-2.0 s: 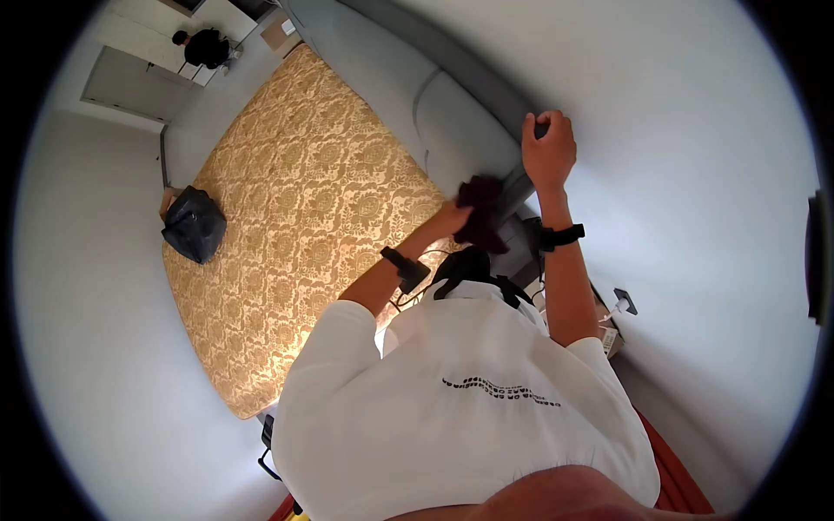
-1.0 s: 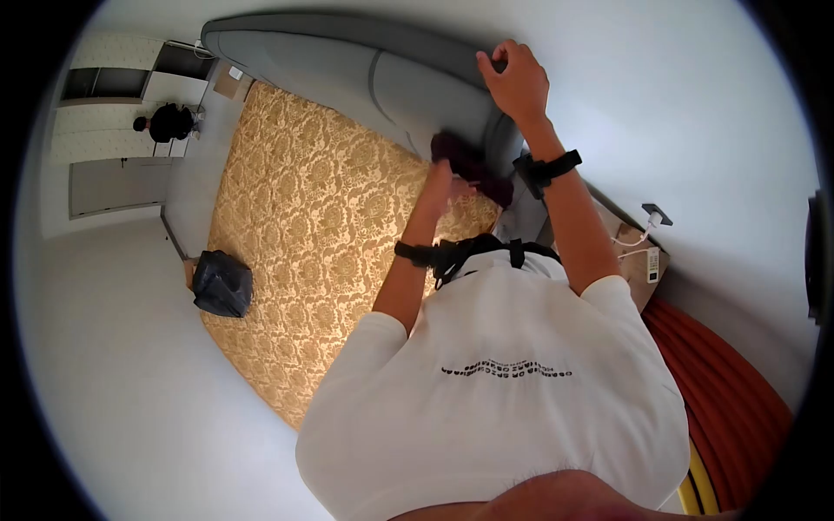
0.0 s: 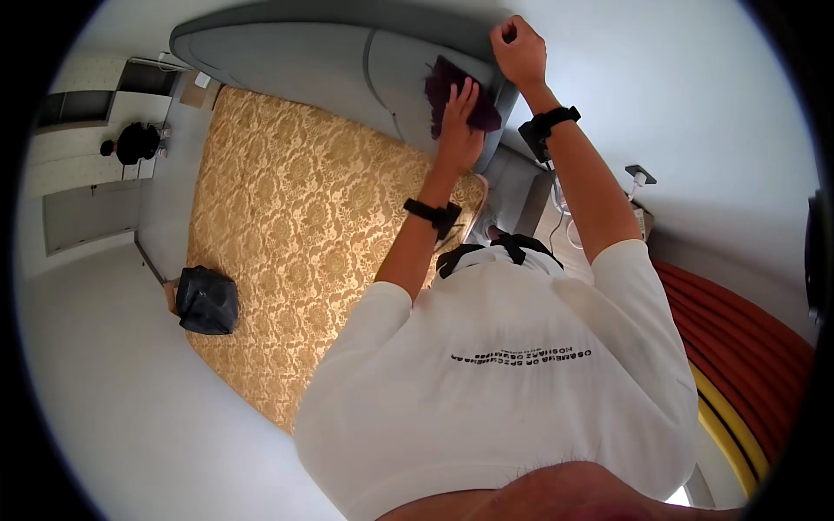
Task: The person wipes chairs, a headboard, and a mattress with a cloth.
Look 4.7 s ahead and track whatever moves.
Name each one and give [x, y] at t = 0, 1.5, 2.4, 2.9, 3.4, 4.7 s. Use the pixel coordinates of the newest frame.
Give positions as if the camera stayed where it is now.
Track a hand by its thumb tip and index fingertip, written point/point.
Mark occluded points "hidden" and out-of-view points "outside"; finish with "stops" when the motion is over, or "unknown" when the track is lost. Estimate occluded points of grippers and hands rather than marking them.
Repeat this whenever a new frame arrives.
dark purple cloth: [459, 98] [484, 147] hidden hidden hidden [489, 218]
left hand: [482, 123]/[476, 85] [495, 157]/[489, 144] unknown

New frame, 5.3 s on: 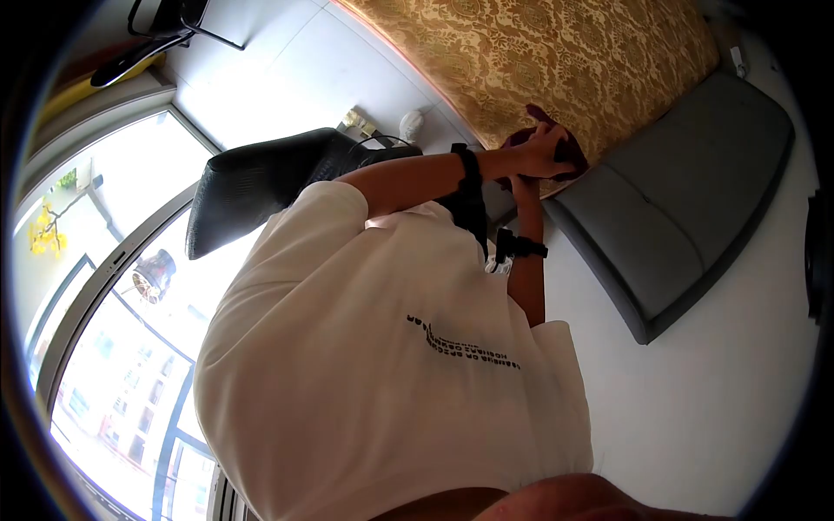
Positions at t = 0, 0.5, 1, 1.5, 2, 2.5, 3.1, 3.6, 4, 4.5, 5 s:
dark purple cloth: [547, 147] [530, 153] [322, 140] [218, 157] [261, 131] [295, 131] [297, 127] [230, 154] [298, 133] [273, 131] [333, 135]
black leather swivel chair: [254, 189] [254, 189] [254, 189] [239, 205] [241, 188] [249, 178] [254, 159] [250, 162] [249, 163] [237, 177] [230, 185]
left hand: [564, 168]/[567, 144] [518, 147]/[526, 128] [266, 151]/[268, 157] [190, 180]/[190, 179] [190, 184]/[180, 175] [200, 222]/[191, 214] [198, 237]/[188, 236] [197, 236]/[189, 236] [196, 240]/[187, 235] [200, 242]/[185, 237] [324, 156]/[320, 140]
right hand: [508, 171]/[519, 163] [501, 143]/[503, 133] [368, 119]/[366, 124] [225, 152]/[223, 145] [266, 141]/[263, 142] [282, 138]/[275, 136] [284, 137]/[277, 116] [236, 171]/[219, 147] [282, 130]/[282, 126] [270, 144]/[264, 136] [322, 120]/[323, 125]

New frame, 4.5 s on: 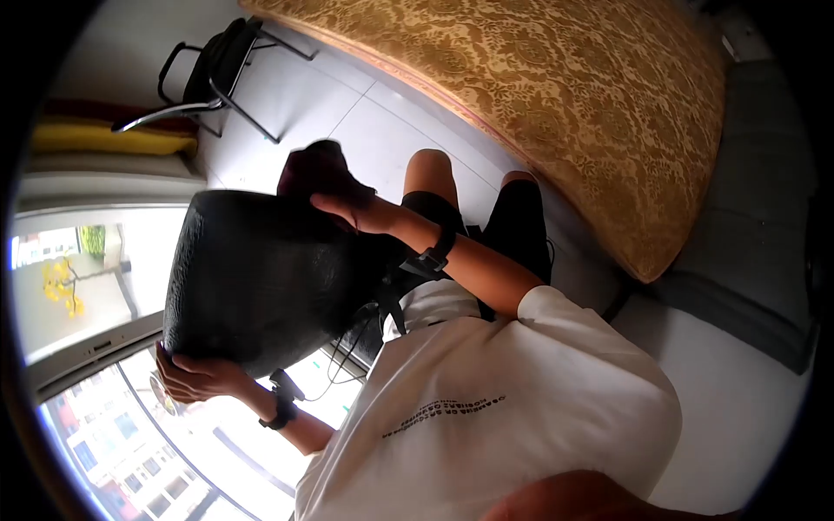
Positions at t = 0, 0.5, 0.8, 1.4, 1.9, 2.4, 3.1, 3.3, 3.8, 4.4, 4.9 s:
dark purple cloth: [319, 176] [414, 196] [469, 182] [659, 189] [638, 158] [548, 66] [624, 109] [539, 61] [670, 134] [602, 98] [569, 100]
black leather swivel chair: [263, 276] [245, 220] stops
left hand: [175, 358]/[158, 342] [413, 225]/[405, 195] [469, 202]/[462, 178] [523, 109]/[520, 105] [528, 100]/[513, 83] stops
right hand: [314, 196]/[302, 188] [400, 177]/[401, 187] [497, 166]/[466, 179] [682, 186]/[678, 181] [614, 151]/[627, 156] [526, 70]/[537, 58] [600, 95]/[608, 107] [526, 70]/[534, 51] [659, 140]/[671, 136] [583, 98]/[603, 102] [691, 74]/[678, 41]

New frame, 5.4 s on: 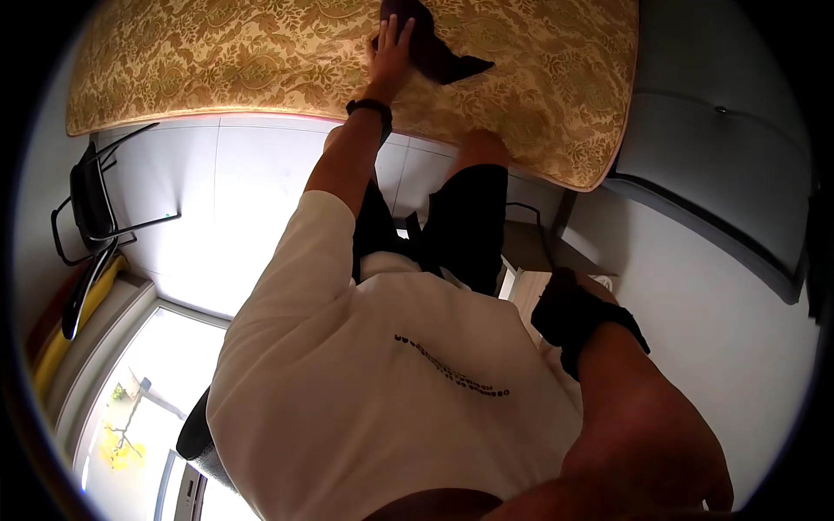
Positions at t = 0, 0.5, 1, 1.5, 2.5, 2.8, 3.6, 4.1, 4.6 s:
dark purple cloth: [424, 43] [424, 87] [444, 81] [382, 84] [506, 129] [578, 332] [556, 298] [542, 303] [528, 322]
left hand: [411, 54]/[408, 22] [418, 117]/[418, 92] [450, 110]/[452, 86] [396, 104]/[385, 84] [503, 151]/[499, 126] [562, 337]/[576, 324] [534, 295]/[563, 285] [522, 289]/[528, 260] [524, 281]/[526, 257]
right hand: outside outside outside outside [535, 300]/[573, 277] [552, 329]/[570, 323] [528, 302]/[563, 293] [527, 299]/[549, 294] [511, 316]/[527, 313]

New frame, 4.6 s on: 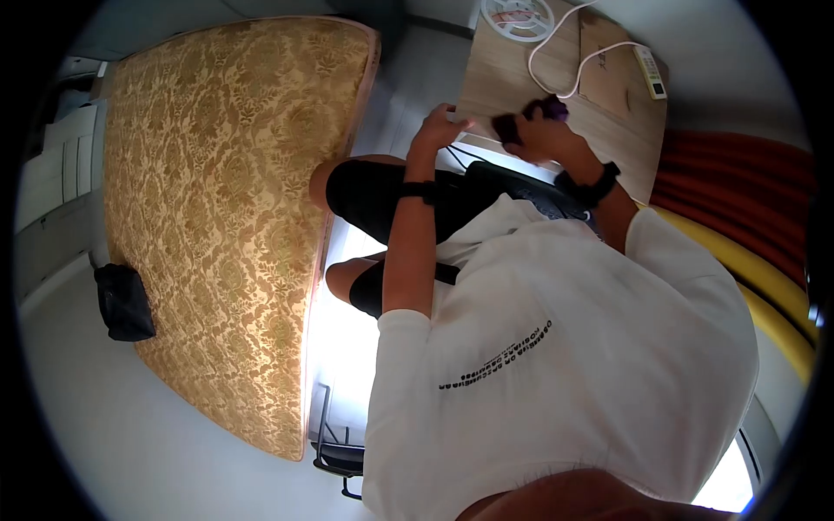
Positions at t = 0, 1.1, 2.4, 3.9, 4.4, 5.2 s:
dark purple cloth: [532, 120] [606, 152] [481, 85] [509, 110] [502, 86] [532, 113]
left hand: [474, 121]/[453, 111] [475, 123]/[452, 103] [453, 152]/[432, 101] [526, 157]/[511, 124] [508, 126]/[499, 97] [526, 143]/[521, 122]
right hand: [511, 148]/[520, 119] [587, 151]/[595, 129] [459, 109]/[455, 82] [528, 146]/[523, 127] [513, 123]/[509, 103] [533, 131]/[542, 98]

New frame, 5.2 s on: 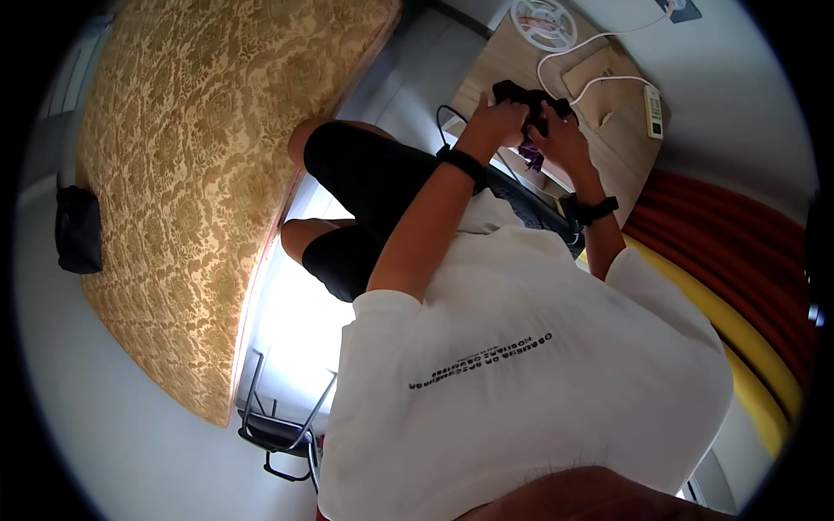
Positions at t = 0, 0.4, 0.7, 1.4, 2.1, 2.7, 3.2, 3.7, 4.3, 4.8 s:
dark purple cloth: [532, 115] [520, 112] [489, 79] [470, 62] [234, 143] [183, 170] [180, 174] [178, 173] [136, 206] [145, 145]
left hand: [518, 141]/[518, 122] [493, 140]/[490, 129] [467, 124]/[465, 110] [392, 132]/[380, 98] [212, 157]/[208, 156] [210, 163]/[192, 166] [179, 203]/[174, 205] [191, 151]/[184, 149] [144, 197]/[137, 194] [150, 132]/[146, 129]
right hand: [528, 132]/[545, 104] [502, 138]/[511, 119] [478, 106]/[485, 87] [442, 65]/[447, 52] [242, 120]/[244, 109] [273, 102]/[270, 95] [247, 95]/[248, 86] [161, 103]/[160, 86] [164, 106]/[162, 90] [162, 104]/[165, 91]

